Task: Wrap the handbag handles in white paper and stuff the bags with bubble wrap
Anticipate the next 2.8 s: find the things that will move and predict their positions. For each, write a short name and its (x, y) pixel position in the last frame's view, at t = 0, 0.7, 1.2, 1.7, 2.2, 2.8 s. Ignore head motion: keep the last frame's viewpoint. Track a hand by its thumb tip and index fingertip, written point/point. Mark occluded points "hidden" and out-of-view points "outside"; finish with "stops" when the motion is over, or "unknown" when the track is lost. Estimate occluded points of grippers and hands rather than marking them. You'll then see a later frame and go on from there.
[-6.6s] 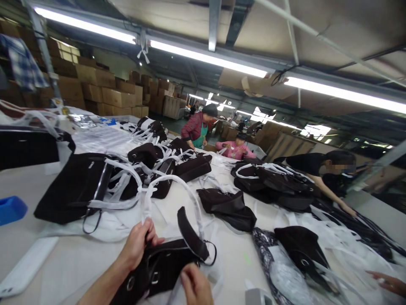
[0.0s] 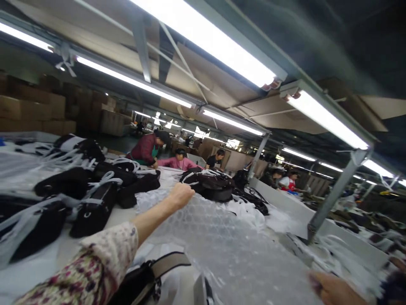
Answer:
bubble wrap sheet: (203, 233) (191, 263) (186, 263) (182, 276) (143, 257) (101, 272)
bubble wrap piece: hidden hidden hidden hidden (232, 273) (215, 214)
left hand: (185, 195)/(188, 199) (203, 233)/(208, 231) (204, 236)/(216, 231) (224, 253)/(223, 258) (172, 221)/(174, 224) (126, 213)/(130, 217)
right hand: (318, 286)/(314, 292) (270, 270)/(264, 273) (242, 265)/(246, 274) (232, 256)/(241, 268) (201, 273)/(210, 285) (217, 176)/(215, 171)

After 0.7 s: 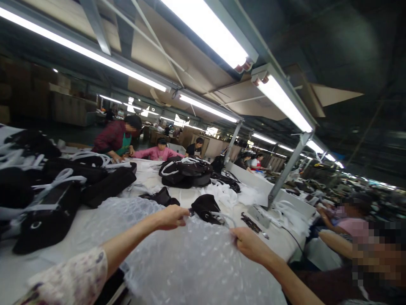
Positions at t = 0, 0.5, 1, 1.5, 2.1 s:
bubble wrap sheet: (168, 254) (162, 256) (157, 271) (113, 261) (52, 295)
bubble wrap piece: hidden hidden hidden (206, 257) (192, 203)
left hand: (180, 223)/(186, 219) (181, 226)/(193, 219) (200, 238)/(199, 243) (146, 217)/(149, 219) (85, 219)/(92, 221)
right hand: (240, 243)/(236, 247) (216, 245)/(220, 252) (208, 239)/(215, 249) (175, 265)/(186, 273) (194, 165)/(191, 160)

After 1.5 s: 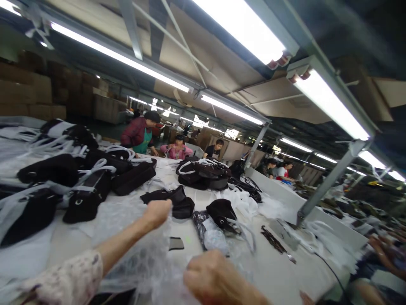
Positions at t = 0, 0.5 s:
bubble wrap sheet: (133, 246) (87, 263)
bubble wrap piece: (222, 263) (209, 204)
left hand: (164, 210)/(166, 213) (114, 204)/(119, 207)
right hand: (190, 263)/(200, 274) (213, 165)/(210, 160)

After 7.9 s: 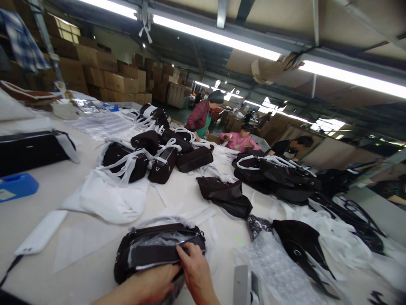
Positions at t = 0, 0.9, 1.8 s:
right hand: (187, 262)/(176, 248) (205, 257)/(203, 245) (181, 271)/(175, 274)

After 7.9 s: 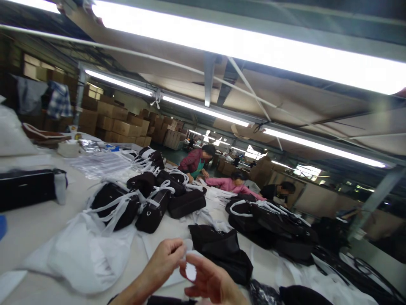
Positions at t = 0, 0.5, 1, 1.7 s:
left hand: (190, 248)/(182, 259) (189, 243)/(186, 250) (188, 247)/(188, 257) (180, 255)/(184, 262)
right hand: (193, 298)/(183, 265) (192, 247)/(190, 258) (188, 243)/(189, 262) (189, 247)/(190, 253)

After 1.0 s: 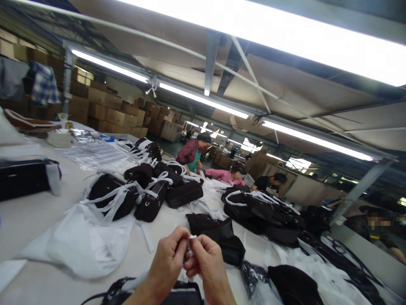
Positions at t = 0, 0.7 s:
left hand: (190, 237)/(189, 246) (182, 244)/(186, 251)
right hand: (190, 233)/(190, 250) (191, 237)/(190, 242)

